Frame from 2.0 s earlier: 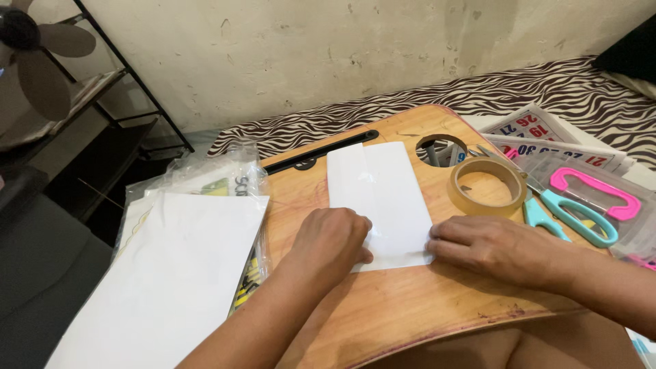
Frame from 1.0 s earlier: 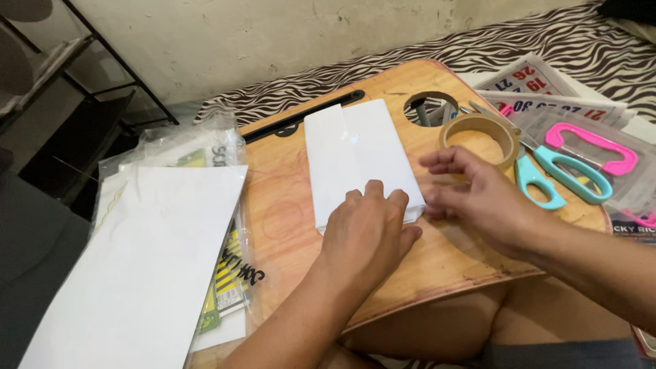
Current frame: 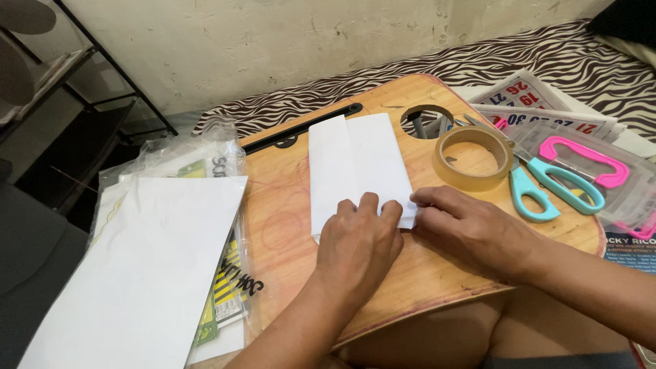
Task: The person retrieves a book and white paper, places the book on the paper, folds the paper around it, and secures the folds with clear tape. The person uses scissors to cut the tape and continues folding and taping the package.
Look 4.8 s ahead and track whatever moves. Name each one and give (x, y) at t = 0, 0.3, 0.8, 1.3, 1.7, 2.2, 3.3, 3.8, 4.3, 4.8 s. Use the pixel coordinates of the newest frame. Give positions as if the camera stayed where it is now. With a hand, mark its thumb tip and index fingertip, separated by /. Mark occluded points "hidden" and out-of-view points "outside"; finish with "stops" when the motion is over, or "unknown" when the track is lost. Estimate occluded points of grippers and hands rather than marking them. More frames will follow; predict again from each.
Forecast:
left hand: (391, 229)/(385, 221) (394, 238)/(393, 215) (382, 231)/(388, 223) (384, 212)/(383, 215) (390, 206)/(389, 209) (325, 239)/(325, 230) (344, 242)/(344, 239) (355, 230)/(349, 227) (349, 214)/(343, 217) (355, 226)/(352, 212)
right hand: (423, 238)/(420, 222) (416, 235)/(415, 219) (417, 219)/(418, 207) (420, 214)/(420, 207) (414, 212)/(416, 204) (414, 202)/(416, 200) (421, 221)/(420, 208) (417, 209)/(419, 204) (408, 208)/(414, 199) (409, 209)/(419, 199)

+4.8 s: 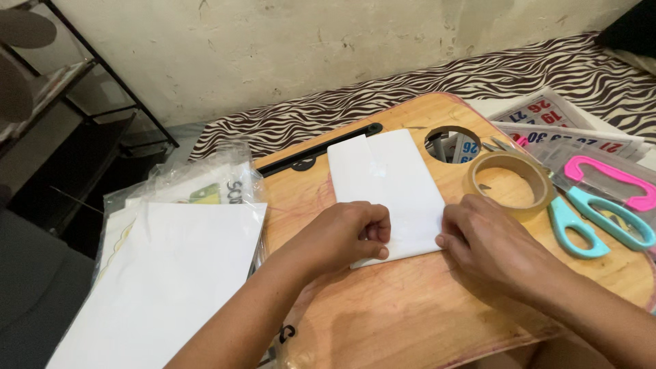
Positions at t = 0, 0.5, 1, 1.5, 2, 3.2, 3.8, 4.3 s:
book wrapped in white paper: (385, 196) (389, 194) (389, 188) (392, 190) (391, 197) (405, 238) (403, 230) (400, 231)
left hand: (383, 257)/(379, 242) (387, 255)/(383, 245) (386, 249)/(388, 246) (366, 281)/(386, 252) (373, 271)/(382, 259) (381, 298)/(367, 296) (376, 300)/(367, 288) (370, 305)/(369, 286)
right hand: (440, 238)/(450, 228) (424, 282)/(411, 254) (423, 282)/(404, 248) (451, 283)/(430, 246) (451, 284)/(430, 251) (458, 330)/(440, 290) (474, 332)/(467, 266) (474, 321)/(463, 266)

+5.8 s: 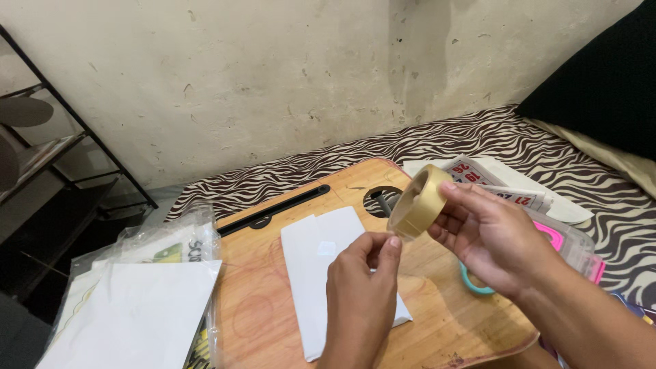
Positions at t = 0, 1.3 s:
left hand: (395, 238)/(392, 242) (409, 228)/(403, 237)
right hand: (452, 184)/(436, 187) (467, 194)/(442, 194)

